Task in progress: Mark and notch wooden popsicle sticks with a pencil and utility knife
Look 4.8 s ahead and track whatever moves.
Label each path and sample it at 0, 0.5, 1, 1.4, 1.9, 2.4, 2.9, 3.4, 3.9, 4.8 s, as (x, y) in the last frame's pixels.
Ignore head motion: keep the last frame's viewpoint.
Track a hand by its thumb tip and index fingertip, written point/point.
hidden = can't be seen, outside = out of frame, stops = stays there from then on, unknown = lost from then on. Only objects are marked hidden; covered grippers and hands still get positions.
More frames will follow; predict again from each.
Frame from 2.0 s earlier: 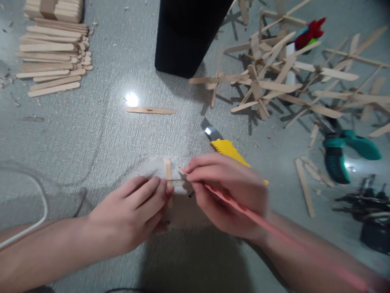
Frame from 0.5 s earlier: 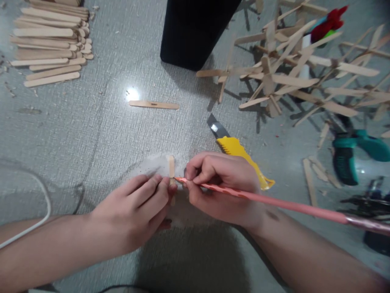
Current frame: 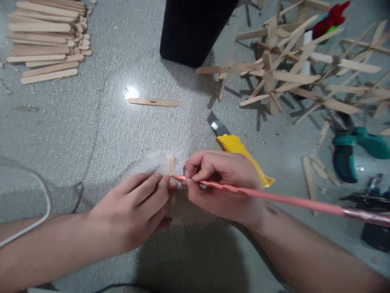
pink pencil: (268, 197) (271, 193) (266, 197) (269, 196) (270, 200) (274, 201) (276, 208) (276, 206) (276, 205) (275, 209)
left hand: (172, 214)/(174, 188) (172, 214)/(174, 188) (173, 214)/(175, 186) (173, 214)/(174, 187) (172, 214)/(174, 188) (168, 217)/(174, 192) (167, 219)/(173, 195) stops
right hand: (189, 179)/(205, 190) (190, 178)/(208, 188) (188, 179)/(206, 190) (189, 178)/(208, 189) (191, 180)/(208, 190) (191, 181)/(211, 194) (193, 184)/(210, 196) (191, 183)/(211, 195) (191, 183)/(210, 195) (192, 187)/(209, 197)

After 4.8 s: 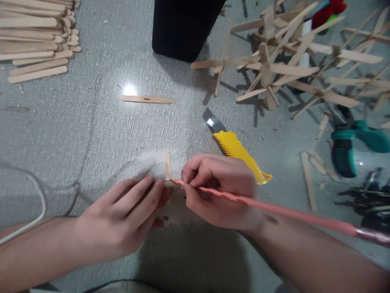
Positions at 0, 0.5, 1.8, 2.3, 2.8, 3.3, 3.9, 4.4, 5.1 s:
pink pencil: (268, 208) (268, 205) (263, 203) (263, 204) (263, 206) (269, 209) (268, 227) (270, 224) (278, 213)
thin metal hex key: (168, 181) (168, 180) (168, 181) (168, 181) (168, 181) (171, 181) (171, 189) (167, 192) (167, 191)
left hand: (162, 216)/(166, 194) (163, 217)/(165, 194) (161, 219)/(166, 194) (160, 219)/(164, 195) (161, 221)/(165, 194) (159, 218)/(163, 194) (161, 217)/(165, 188) (160, 198)/(167, 188) (158, 200)/(166, 188)
right hand: (187, 186)/(203, 196) (187, 186)/(202, 197) (185, 185)/(201, 195) (185, 185)/(202, 195) (185, 185)/(202, 196) (188, 174)/(185, 177) (185, 179)/(172, 176) (185, 179)/(173, 175) (193, 183)/(183, 190)

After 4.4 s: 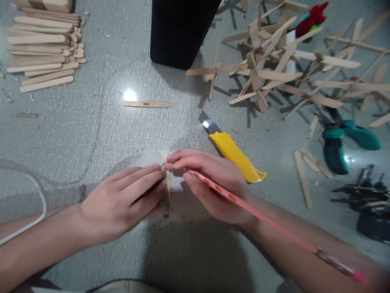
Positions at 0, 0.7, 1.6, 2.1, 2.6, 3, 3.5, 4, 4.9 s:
pink pencil: (259, 215) (264, 203) (258, 205) (258, 206) (253, 204) (252, 202) (252, 202) (254, 203) (273, 203)
right hand: (183, 177)/(172, 174) (191, 181)/(181, 188) (184, 182)/(193, 191) (182, 182)/(192, 190) (182, 181)/(190, 190) (182, 183)/(191, 193) (181, 182)/(192, 193) (183, 185)/(194, 196) (185, 174)/(202, 187)

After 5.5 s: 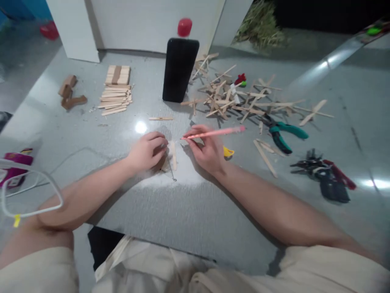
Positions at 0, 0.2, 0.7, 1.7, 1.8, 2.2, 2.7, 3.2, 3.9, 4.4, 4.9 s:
pink pencil: (213, 133) (196, 116) (173, 131) (178, 133) stops
yellow utility knife: (222, 150) (222, 150) (222, 150) (222, 150) (222, 150) (222, 150) (222, 150) (208, 138) (231, 133) (234, 139) (223, 144)
wooden popsicle stick: (174, 155) (174, 155) (174, 155) (172, 175) (172, 177) (173, 178) (173, 178) (176, 167) (177, 165) (179, 165) (180, 168)
left hand: (166, 148)/(168, 147) (169, 153)/(170, 143) (171, 164)/(175, 154) (175, 169)/(176, 162) (175, 169)/(176, 162) (176, 169)/(176, 163) (176, 168)/(175, 162) (170, 166)/(170, 158) (171, 167)/(172, 157) (174, 167)/(174, 156) (174, 172)/(175, 161)
right hand: (187, 140)/(187, 131) (190, 136)/(189, 124) (176, 143)/(178, 132) (171, 159)/(170, 155) (171, 159)/(172, 159) (173, 163)/(173, 165) (170, 162)/(171, 162) (198, 139)/(201, 132) (235, 130)/(224, 116) (229, 145)/(211, 141) (221, 137)/(213, 129)

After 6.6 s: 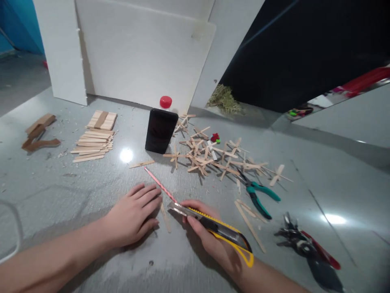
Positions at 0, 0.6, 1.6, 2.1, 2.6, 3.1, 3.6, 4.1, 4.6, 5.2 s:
yellow utility knife: (211, 227) (207, 240) (205, 239) (203, 241) (203, 244) (204, 246) (204, 245) (206, 240) (201, 242) (201, 246)
left hand: (158, 221)/(165, 201) (161, 227)/(168, 210) (162, 226)/(167, 210) (168, 242)/(167, 211) (168, 257)/(165, 212) (168, 252)/(165, 213) (166, 250)/(166, 212) (164, 248)/(168, 214) (164, 257)/(167, 213) (172, 254)/(168, 211)
right hand: (186, 214)/(180, 207) (181, 226)/(173, 218) (180, 221)/(174, 221) (178, 223)/(172, 223) (179, 225)/(172, 226) (178, 227)/(174, 229) (181, 228)/(174, 227) (182, 224)/(174, 222) (179, 223)/(172, 223) (177, 225)/(172, 226)

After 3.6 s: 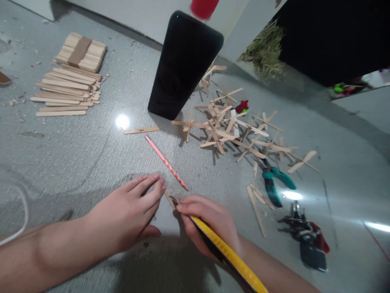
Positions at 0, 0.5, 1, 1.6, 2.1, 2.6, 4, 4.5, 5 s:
yellow utility knife: (217, 243) (223, 239) (216, 242) (214, 246) (215, 249) (213, 250) (225, 256) (217, 250) (208, 256)
left hand: (161, 231)/(164, 192) (159, 229)/(166, 193) (158, 236)/(165, 192) (168, 234)/(167, 191) (166, 231)/(167, 192) (166, 229)/(165, 191) (161, 182)/(156, 189) (160, 181)/(160, 190) (159, 186)/(161, 194)
right hand: (183, 214)/(175, 214) (186, 210)/(178, 209) (182, 209)/(175, 211) (179, 211)/(173, 213) (180, 216)/(175, 220) (181, 218)/(173, 219) (189, 221)/(176, 215) (183, 217)/(171, 213) (178, 220)/(166, 212)

